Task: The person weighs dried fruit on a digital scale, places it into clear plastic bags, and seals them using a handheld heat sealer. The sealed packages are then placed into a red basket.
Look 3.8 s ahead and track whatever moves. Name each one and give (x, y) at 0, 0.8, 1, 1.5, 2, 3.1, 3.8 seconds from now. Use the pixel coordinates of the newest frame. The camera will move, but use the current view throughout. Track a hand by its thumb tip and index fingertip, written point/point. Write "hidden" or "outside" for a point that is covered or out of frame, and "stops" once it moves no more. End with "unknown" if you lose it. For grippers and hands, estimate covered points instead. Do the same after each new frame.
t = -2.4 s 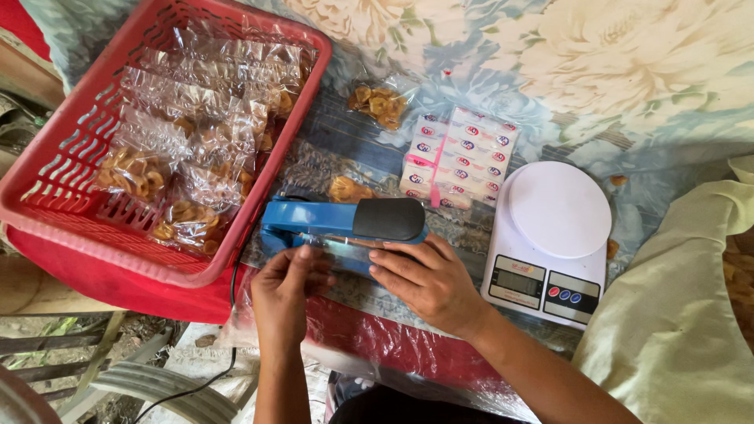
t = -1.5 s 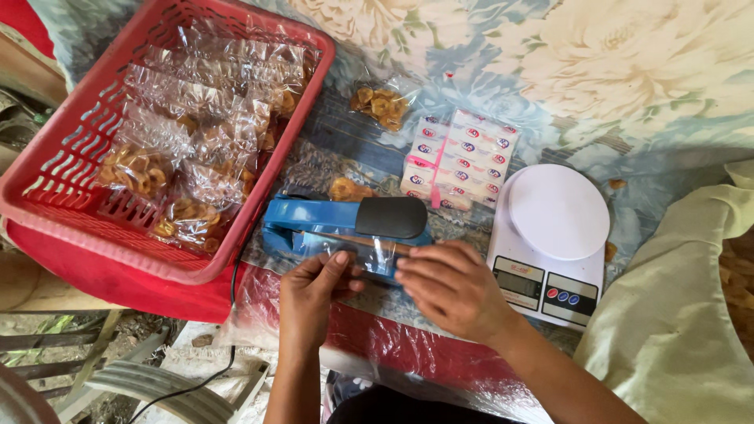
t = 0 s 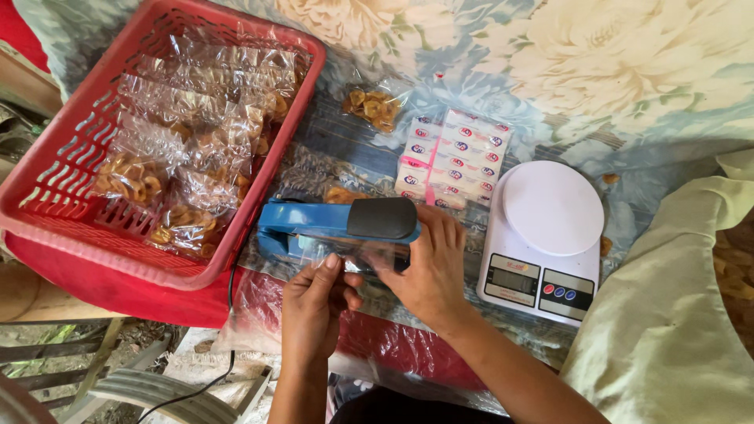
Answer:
clear plastic bag of dried fruit: (345, 198) (453, 259) (483, 268) (510, 274) (520, 278) (536, 302) (541, 290)
left hand: (330, 258)/(344, 266) (450, 268)/(466, 272) (475, 264)/(494, 266) (494, 268)/(513, 272) (504, 282)/(527, 291) (581, 290)/(574, 276) (595, 314)/(575, 267)
right hand: (373, 252)/(399, 210) (495, 278)/(508, 236) (495, 283)/(506, 252) (546, 277)/(540, 272) (559, 275)/(552, 270) (545, 287)/(536, 276) (548, 282)/(535, 271)

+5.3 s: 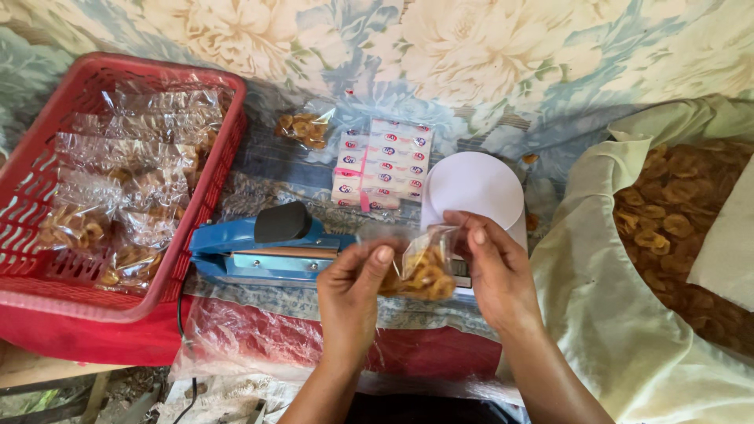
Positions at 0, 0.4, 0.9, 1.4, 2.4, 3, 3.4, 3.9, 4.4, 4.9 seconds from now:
clear plastic bag of dried fruit: (416, 269) (414, 257) (412, 261) (408, 267) (443, 234) (457, 208) (463, 217) (465, 225) (464, 229) (409, 224)
left hand: (386, 252)/(395, 247) (416, 277)/(389, 228) (425, 283)/(408, 239) (418, 283)/(399, 258) (425, 233)/(420, 207) (486, 176)/(441, 141) (494, 183)/(473, 158) (516, 168)/(485, 162) (478, 196)/(464, 192) (386, 229)/(381, 228)
right hand: (470, 238)/(458, 232) (443, 253)/(434, 243) (425, 273)/(428, 248) (442, 247)/(439, 240) (471, 213)/(459, 217) (493, 194)/(484, 192) (496, 201)/(490, 196) (505, 208)/(487, 206) (511, 209)/(479, 195) (433, 200)/(409, 206)

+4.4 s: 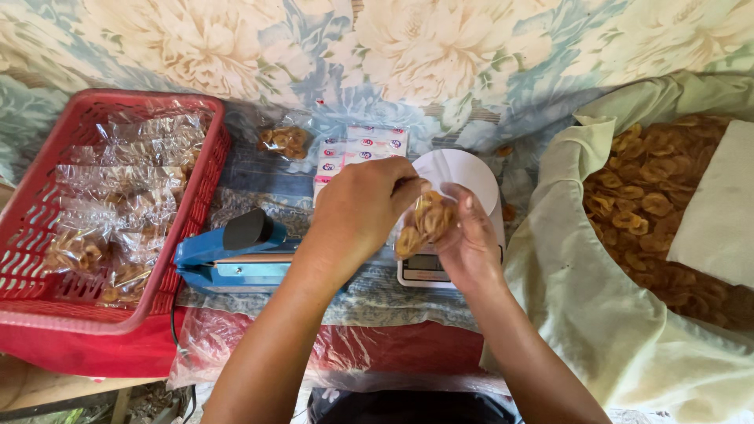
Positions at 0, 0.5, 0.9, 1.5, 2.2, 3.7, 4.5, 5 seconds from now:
clear plastic bag of dried fruit: (424, 220) (377, 221) (319, 222) (267, 213) (270, 214) stops
left hand: (424, 186)/(415, 185) (348, 225)/(346, 226) (286, 252)/(305, 258) (281, 264)/(297, 260) (247, 266)/(269, 268) (243, 276)/(258, 274) (273, 276)/(286, 277) (274, 277)/(290, 278)
right hand: (472, 199)/(444, 188) (402, 197)/(383, 205) (315, 195)/(316, 208) (302, 284)/(297, 238) (310, 277)/(283, 265) (311, 288)/(303, 281) (315, 295)/(306, 289) (323, 289)/(316, 236)

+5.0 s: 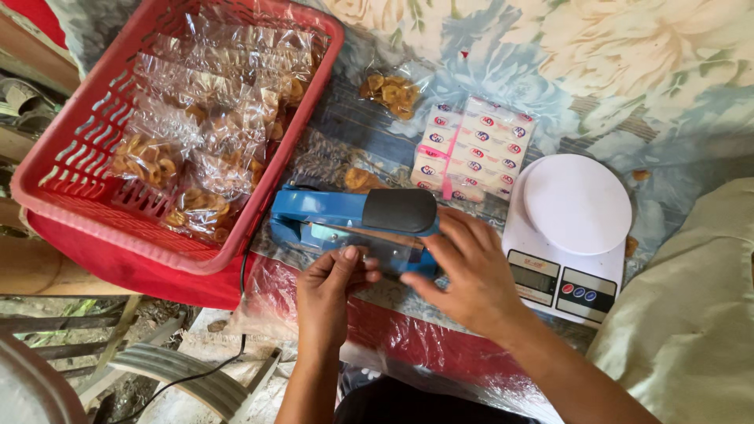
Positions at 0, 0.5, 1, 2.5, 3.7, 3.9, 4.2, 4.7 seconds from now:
clear plastic bag of dried fruit: (360, 183) (363, 185) (360, 182) (362, 184) (367, 241) (367, 242) (368, 244) (362, 196)
right hand: (409, 282)/(421, 222) (408, 289)/(396, 257) (379, 310)/(373, 261) (406, 312)/(404, 283) (302, 203)/(306, 142) (318, 206)/(325, 149) (331, 216)/(332, 164) (344, 216)/(343, 171)

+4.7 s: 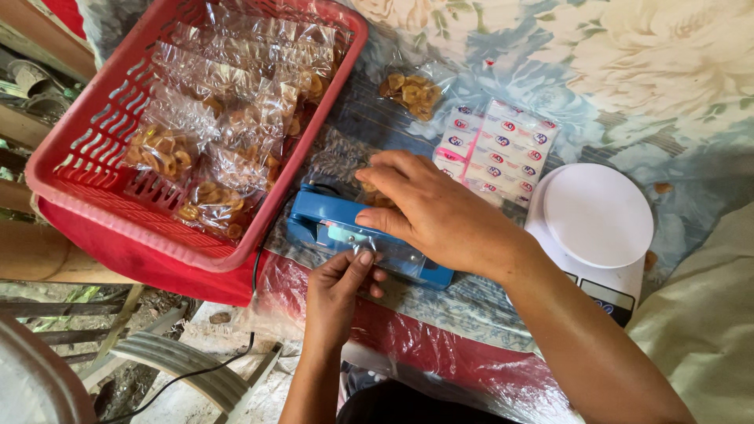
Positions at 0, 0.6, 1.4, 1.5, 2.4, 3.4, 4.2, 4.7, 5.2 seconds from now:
clear plastic bag of dried fruit: (377, 198) (373, 195) (370, 196) (370, 196) (368, 193) (378, 244) (375, 185) (377, 187) (377, 248)
left hand: (367, 255)/(379, 261) (366, 256)/(378, 260) (364, 261)/(375, 263) (365, 260)/(375, 263) (364, 259)/(376, 262) (363, 249)/(376, 252) (361, 238)/(375, 239) (369, 239)/(382, 243) (368, 242)/(384, 248)
right hand: (363, 223)/(362, 175) (377, 220)/(369, 184) (379, 217)/(367, 185) (381, 214)/(371, 184) (381, 211)/(372, 185) (349, 184)/(359, 159) (410, 246)/(408, 223) (470, 217)/(457, 189) (338, 196)/(321, 166)

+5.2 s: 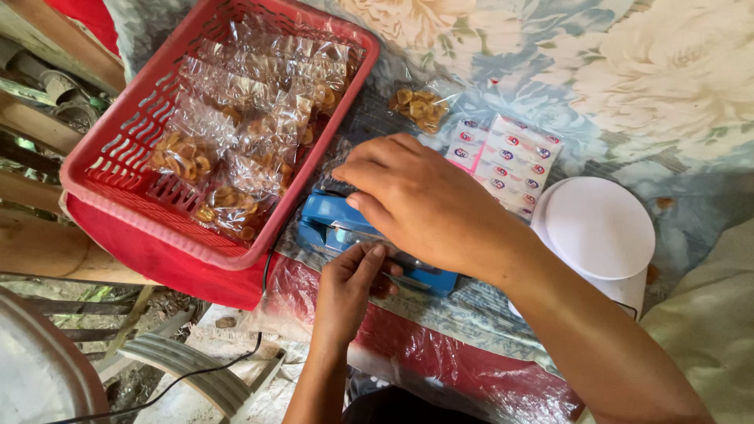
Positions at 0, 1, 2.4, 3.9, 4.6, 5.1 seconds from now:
clear plastic bag of dried fruit: (386, 253) (390, 258) (386, 210) (386, 193) stops
left hand: (378, 247)/(393, 254) (380, 249)/(393, 255) (379, 251)/(388, 260) (373, 244)/(383, 252) (377, 246)/(395, 248) (372, 251)/(352, 229)
right hand: (353, 200)/(338, 171) (388, 217)/(374, 199) (403, 215)/(379, 186) (440, 262)/(447, 198) (417, 257)/(405, 240) (422, 249)/(418, 231)

